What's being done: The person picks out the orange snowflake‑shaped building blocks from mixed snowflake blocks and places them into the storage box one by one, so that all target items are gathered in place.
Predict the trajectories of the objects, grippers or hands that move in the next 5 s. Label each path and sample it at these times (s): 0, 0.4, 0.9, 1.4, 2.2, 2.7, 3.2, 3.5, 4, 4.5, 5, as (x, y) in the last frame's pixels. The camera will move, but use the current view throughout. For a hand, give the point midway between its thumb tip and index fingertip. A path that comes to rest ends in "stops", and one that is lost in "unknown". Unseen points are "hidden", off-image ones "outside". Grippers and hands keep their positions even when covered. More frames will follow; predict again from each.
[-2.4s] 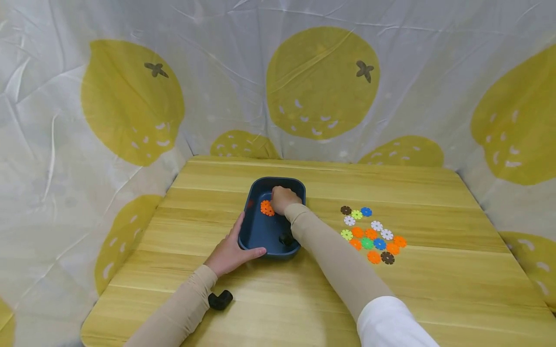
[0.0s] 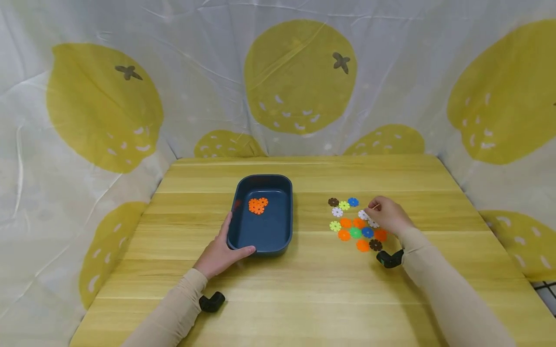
orange snowflake block: hidden hidden (386, 227) (386, 227) (387, 221) (371, 199) (337, 179) (311, 176) (272, 182) (252, 192) (255, 203)
right hand: (362, 211) (379, 225) (382, 231) (384, 231) (385, 219) (368, 198) (335, 178) (309, 174) (267, 178) (249, 191) (250, 200)

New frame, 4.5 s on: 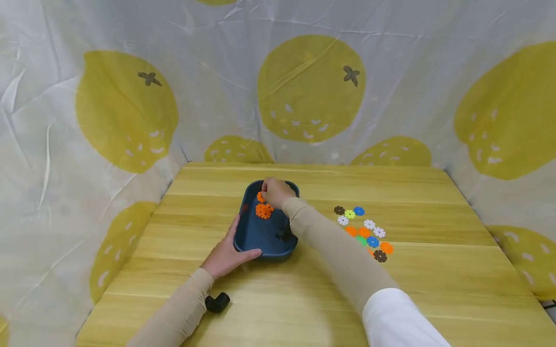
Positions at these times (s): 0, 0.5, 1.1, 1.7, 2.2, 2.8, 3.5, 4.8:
orange snowflake block: (261, 197) (263, 208) (273, 218) stops
right hand: (257, 195) (257, 204) (257, 205) (259, 200) (280, 191) (329, 201) (372, 234) (387, 242)

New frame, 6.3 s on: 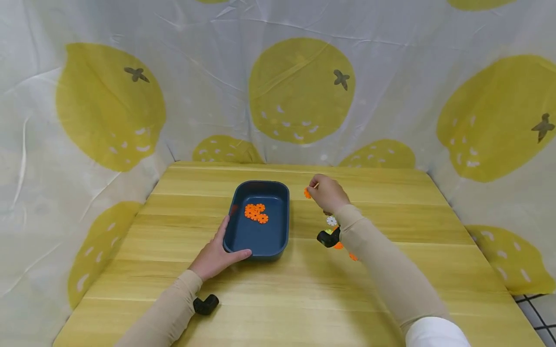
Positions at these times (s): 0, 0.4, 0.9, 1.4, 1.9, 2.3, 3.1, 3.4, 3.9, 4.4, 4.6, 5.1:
orange snowflake block: (308, 194) (277, 195) (259, 201) (258, 210) (262, 215) (262, 215) (262, 215) hidden hidden hidden hidden hidden
orange snowflake block: (340, 231) (340, 231) (340, 231) (340, 231) (340, 231) (340, 231) (340, 231) (340, 231) (339, 230) (340, 230) (339, 229) (332, 216)
right hand: (302, 191) (272, 192) (254, 197) (252, 204) (249, 201) (274, 196) (334, 227) (335, 233) (335, 234) (336, 232) (337, 230) (330, 214)

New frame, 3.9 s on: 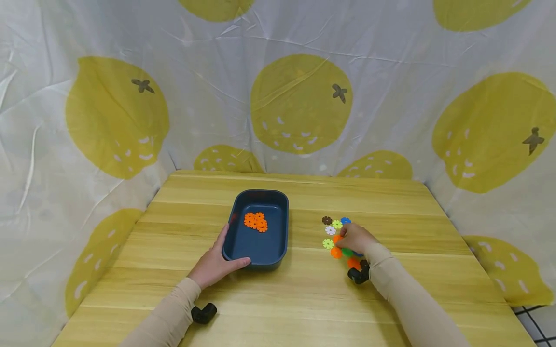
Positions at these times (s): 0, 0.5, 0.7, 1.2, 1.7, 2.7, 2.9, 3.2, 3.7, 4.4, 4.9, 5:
orange snowflake block: (338, 239) (338, 239) (338, 238) (331, 224) (301, 200) (259, 210) (258, 215) (258, 220) (260, 221) (260, 221) hidden hidden
right hand: (333, 243) (335, 242) (336, 239) (329, 222) (297, 198) (253, 207) (253, 211) (253, 213) (253, 212) (300, 209) (339, 233) (343, 236)

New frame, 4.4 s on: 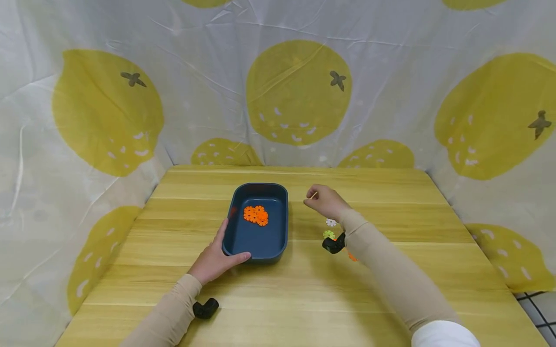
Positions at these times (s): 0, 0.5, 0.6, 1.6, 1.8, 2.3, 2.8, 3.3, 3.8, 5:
orange snowflake block: (351, 234) (351, 234) (351, 234) (349, 234) (347, 231) (327, 208) (289, 193) (261, 191) (258, 205) (261, 213)
right hand: (300, 202) (340, 224) (344, 228) (346, 232) (343, 228) (321, 204) (283, 190) (255, 190) (251, 204) (262, 205)

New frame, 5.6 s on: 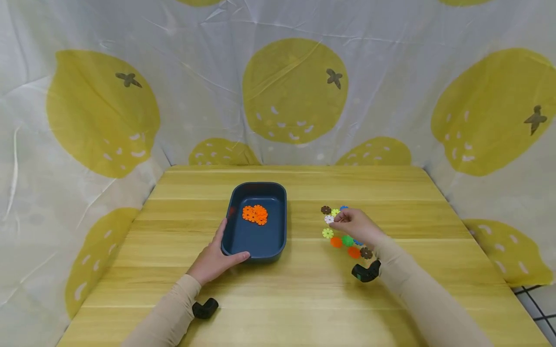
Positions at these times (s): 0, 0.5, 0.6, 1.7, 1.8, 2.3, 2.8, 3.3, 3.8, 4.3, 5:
orange snowflake block: (354, 252) (354, 252) (354, 251) (352, 250) (353, 244) (335, 204) (296, 183) (260, 187) (253, 199) (253, 210) (254, 213)
right hand: (326, 226) (347, 253) (348, 253) (349, 247) (349, 242) (332, 202) (293, 181) (255, 185) (248, 198) (247, 208) (249, 200)

